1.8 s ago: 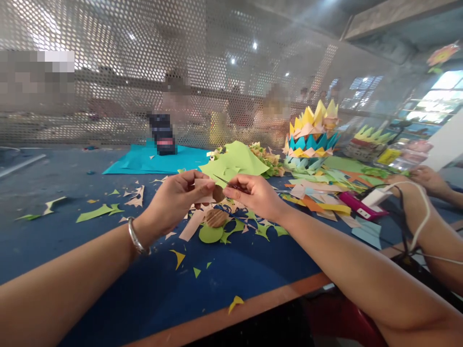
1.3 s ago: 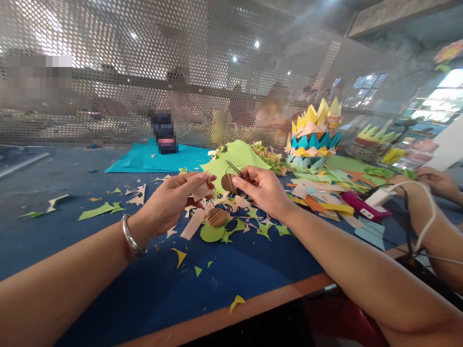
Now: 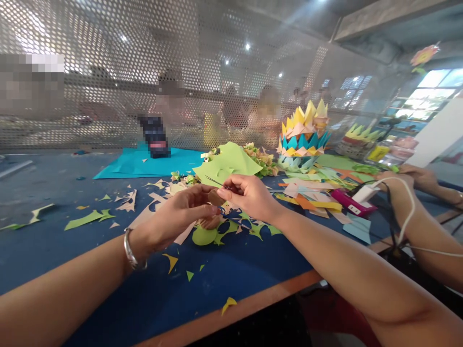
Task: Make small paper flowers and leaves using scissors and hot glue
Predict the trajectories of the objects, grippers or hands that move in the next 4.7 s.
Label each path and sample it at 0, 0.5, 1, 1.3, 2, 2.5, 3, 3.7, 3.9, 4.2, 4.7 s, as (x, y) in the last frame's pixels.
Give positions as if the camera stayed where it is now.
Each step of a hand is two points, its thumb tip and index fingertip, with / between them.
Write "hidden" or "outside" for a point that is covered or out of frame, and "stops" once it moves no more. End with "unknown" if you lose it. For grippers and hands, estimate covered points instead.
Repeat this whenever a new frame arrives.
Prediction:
small red-handled scissors: (223, 187) (227, 190) (246, 185) (255, 223) stops
small brown cardboard circle: (216, 198) (202, 191) (200, 199) (216, 199) (212, 213) (218, 220) (214, 207) (209, 209) (210, 210) (210, 209) (206, 206)
orange paper piece: (305, 202) (305, 202) (305, 202) (305, 202) (297, 192) (308, 201) (212, 191) (206, 205) (208, 206) (206, 205) (201, 200)
long yellow paper strip: (326, 205) (326, 205) (326, 205) (326, 205) (326, 205) (326, 205) (326, 205) (326, 205) (326, 205) (326, 205) (305, 202)
left hand: (224, 208)/(225, 201) (204, 187)/(202, 197) (208, 203)/(203, 205) (220, 202)/(216, 205) (217, 210)/(211, 215) (223, 216)/(218, 222) (215, 200)/(210, 209) (213, 205)/(205, 207) (213, 205)/(205, 207) (213, 204)/(204, 206) (209, 202)/(201, 203)
right hand: (216, 194)/(225, 198) (216, 197)/(224, 199) (239, 193)/(245, 196) (252, 232)/(254, 226) (298, 200)/(295, 200) (307, 198)/(307, 202) (227, 222)/(224, 224) (302, 205)/(303, 205) (315, 206)/(321, 197) (318, 201)/(317, 193) unknown

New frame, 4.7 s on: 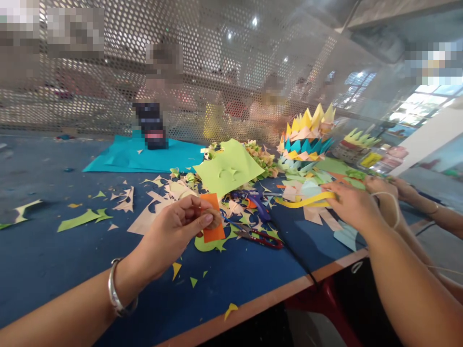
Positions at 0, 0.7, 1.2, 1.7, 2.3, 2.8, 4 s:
small brown cardboard circle: (213, 219) (173, 184) (171, 180) (195, 195) (185, 201) (204, 206) (205, 215)
orange paper piece: (212, 217) (172, 188) (183, 207) (183, 207) (183, 207) (183, 207) hidden
light blue paper square: hidden (203, 210) (205, 207) (212, 199) (204, 217) (215, 198) (206, 195)
long yellow paper strip: (290, 209) (277, 211) stops
left hand: (218, 215)/(208, 215) (178, 183)/(169, 183) (174, 180)/(169, 184) (197, 193)/(192, 197) (187, 193)/(181, 203) (204, 200)/(197, 207) (215, 209)/(209, 199)

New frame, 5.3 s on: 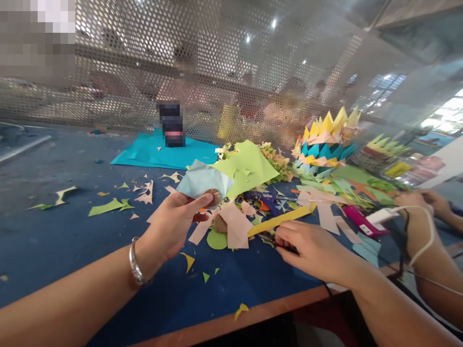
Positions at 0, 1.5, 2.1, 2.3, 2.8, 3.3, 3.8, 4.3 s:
small red-handled scissors: (282, 244) (235, 204) (243, 196) (240, 197) (237, 199) (239, 201) stops
small brown cardboard circle: (212, 199) (223, 205) (215, 196) (214, 193) (218, 195) (226, 200) stops
light blue paper square: (205, 182) (211, 188) (204, 183) (203, 179) (205, 181) (213, 184) (214, 182) (217, 181)
left hand: (218, 194)/(217, 198) (230, 200)/(228, 208) (221, 192)/(221, 197) (219, 190)/(219, 194) (223, 191)/(221, 194) (232, 199)/(230, 200) (232, 198)/(231, 204) (232, 199)/(229, 210)
right hand: (284, 246)/(287, 254) (224, 216)/(223, 198) (242, 197)/(238, 206) (238, 199)/(237, 210) (236, 201)/(239, 214) (238, 199)/(246, 215) stops

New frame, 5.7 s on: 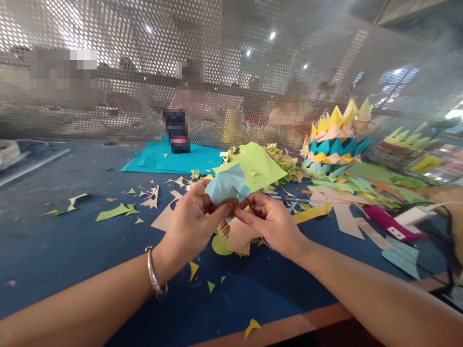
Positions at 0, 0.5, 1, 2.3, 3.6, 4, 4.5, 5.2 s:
small brown cardboard circle: (230, 206) (231, 205) (219, 197) (228, 206) stops
light blue paper square: (228, 183) (226, 180) (220, 174) (233, 186) (243, 188) (244, 191) (247, 192) (247, 198)
left hand: (242, 205)/(232, 193) (237, 204)/(231, 207) (227, 195)/(221, 199) (237, 204)/(229, 210) (238, 209)/(232, 214) (237, 210)/(233, 218) (237, 207)/(236, 215) (240, 210)/(237, 214)
right hand: (232, 211)/(242, 215) (237, 207)/(247, 216) (244, 201)/(248, 222) (243, 202)/(255, 226) (243, 203)/(253, 229) (242, 205)/(255, 230) (244, 205)/(257, 229) (246, 205)/(260, 229)

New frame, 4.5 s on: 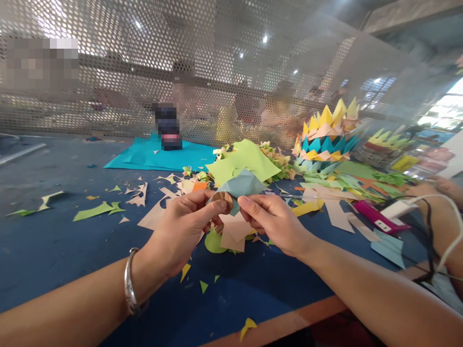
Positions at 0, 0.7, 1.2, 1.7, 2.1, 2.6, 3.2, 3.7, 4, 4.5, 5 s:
small red-handled scissors: (237, 201) (238, 199) (239, 199) (239, 200) (248, 202) (254, 199) (256, 197) (252, 197) (253, 198) (245, 197) (240, 202)
small brown cardboard circle: (222, 202) (222, 203) (225, 205) (226, 205) (229, 215) (234, 213) (233, 208) (231, 211) (232, 212) (227, 206) (228, 209)
light blue paper square: (242, 185) (242, 191) (242, 198) (236, 215) (247, 222) stops
left hand: (231, 201)/(231, 210) (235, 204)/(232, 208) (236, 206)/(234, 212) (236, 207)/(236, 213) (244, 222)/(235, 229) (240, 209)/(237, 221) (237, 204)/(239, 213) (235, 202)/(240, 213) (238, 205)/(240, 215) (235, 204)/(233, 210) (238, 208)/(236, 213)
right hand: (239, 198)/(252, 224) (241, 198)/(255, 224) (241, 199)/(256, 225) (241, 198)/(256, 223) (231, 212)/(242, 215) (234, 208)/(244, 212) (237, 204)/(246, 210) (235, 205)/(243, 212) (234, 209)/(243, 211) (245, 197)/(244, 217) (240, 205)/(251, 226)

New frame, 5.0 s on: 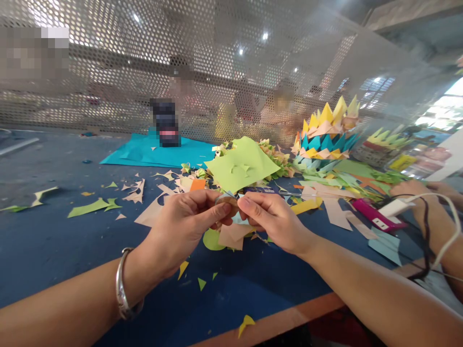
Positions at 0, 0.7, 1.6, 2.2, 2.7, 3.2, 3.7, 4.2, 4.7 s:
small red-handled scissors: (239, 199) (238, 200) (249, 198) (239, 197) (239, 199) (239, 200) stops
left hand: (237, 205)/(235, 210) (235, 207)/(229, 206) (236, 205)/(232, 213) (232, 199)/(230, 205) (238, 205)/(235, 210) (236, 205)/(235, 209) (235, 208)/(234, 212) (236, 210)/(234, 215) (234, 213)/(233, 222)
right hand: (239, 201)/(249, 223) (237, 203)/(253, 224) (235, 206)/(244, 214) (239, 199)/(246, 221) (239, 203)/(254, 223) (239, 203)/(255, 224) (239, 204)/(258, 225) stops

